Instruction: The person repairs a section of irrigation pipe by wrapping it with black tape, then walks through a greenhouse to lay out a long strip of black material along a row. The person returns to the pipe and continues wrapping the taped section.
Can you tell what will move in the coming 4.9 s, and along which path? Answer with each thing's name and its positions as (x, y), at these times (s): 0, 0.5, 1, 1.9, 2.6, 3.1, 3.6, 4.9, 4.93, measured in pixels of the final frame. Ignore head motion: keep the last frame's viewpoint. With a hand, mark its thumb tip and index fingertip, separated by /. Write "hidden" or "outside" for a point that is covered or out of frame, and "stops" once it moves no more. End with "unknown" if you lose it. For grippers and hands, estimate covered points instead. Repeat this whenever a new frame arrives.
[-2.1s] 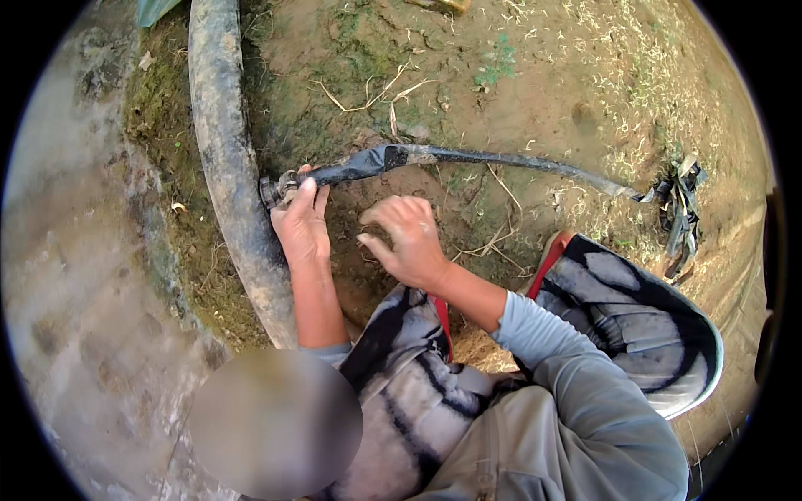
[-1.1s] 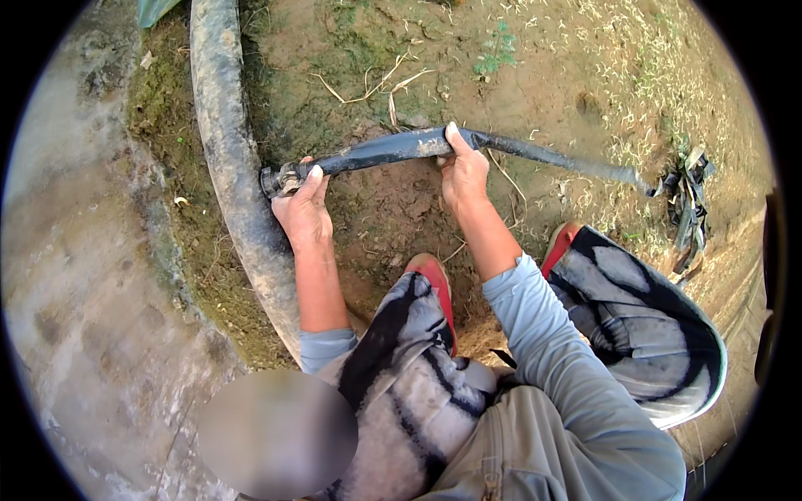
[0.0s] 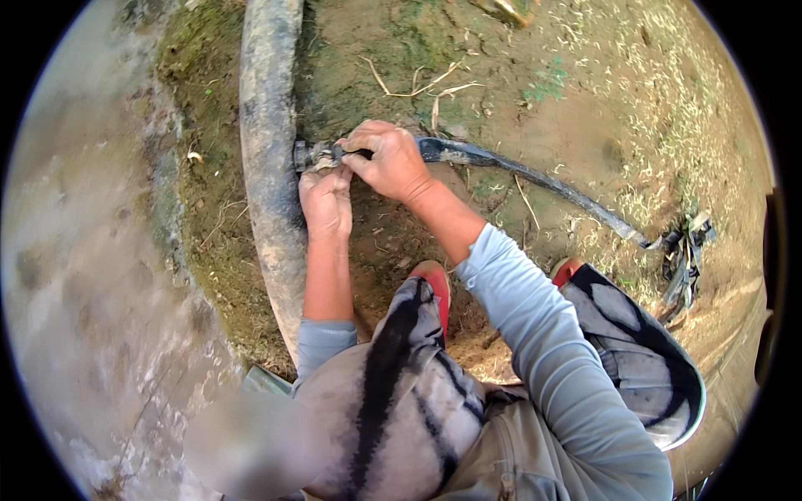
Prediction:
black flat irrigation hose with tangled end: (482, 157) (479, 157) (476, 157) (478, 157) (482, 156) (373, 142) (432, 151) (450, 156) (443, 155)
left hand: (343, 180)/(336, 149) (325, 174)/(333, 150) (358, 162)/(336, 148) (354, 161)/(347, 149) (363, 159)/(366, 154) (358, 171)/(367, 153) (334, 150)/(340, 141) (348, 145)/(344, 149) (347, 146)/(343, 150)
right hand: (351, 157)/(349, 145) (361, 153)/(356, 144) (362, 152)/(361, 146) (376, 160)/(360, 149) (383, 162)/(372, 151) (360, 161)/(365, 130) (385, 136)/(371, 117) (467, 168)/(458, 129) (451, 171)/(443, 125)

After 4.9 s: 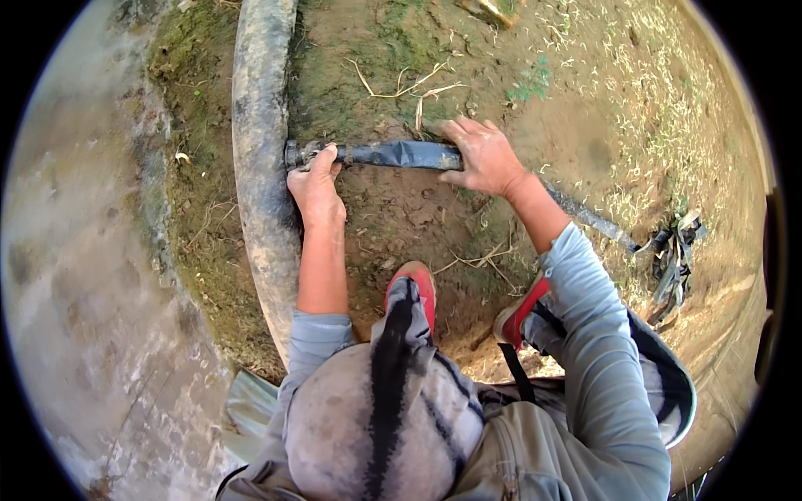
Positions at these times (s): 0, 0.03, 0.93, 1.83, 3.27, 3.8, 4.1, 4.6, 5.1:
black flat irrigation hose with tangled end: (432, 155) (425, 155) (488, 163) (671, 248) (671, 248) (671, 248) (671, 248) (666, 263) hidden
left hand: (331, 146)/(326, 150) (329, 147)/(326, 151) (303, 159)/(324, 152) (335, 149)/(342, 157) (548, 347)/(554, 323) (618, 460)/(621, 443) (678, 437)/(684, 425) (678, 423)/(679, 415) unknown
right hand: (449, 168)/(440, 128) (433, 171)/(425, 124) (355, 179)/(356, 147) (386, 170)/(389, 170) (631, 279)/(632, 266) (655, 379)/(665, 362) (669, 294)/(684, 276) (657, 284)/(663, 273) unknown

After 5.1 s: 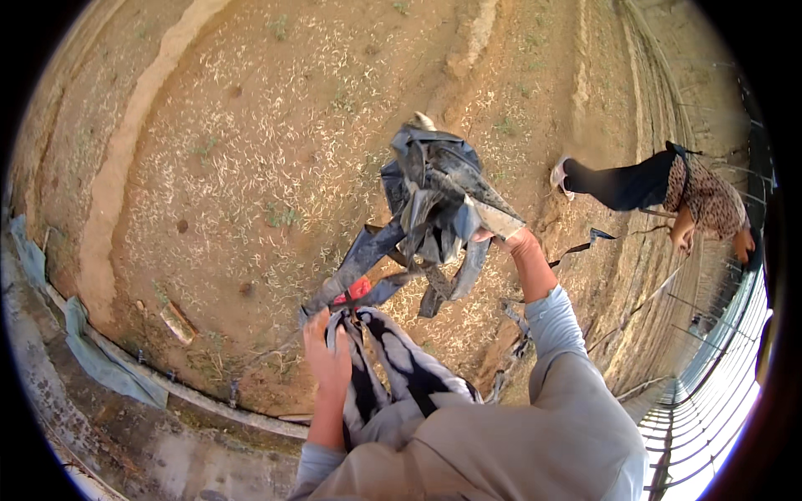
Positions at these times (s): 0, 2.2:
black flat irrigation hose with tangled end: (432, 200) (524, 2)
left hand: (340, 331)/(326, 313) outside

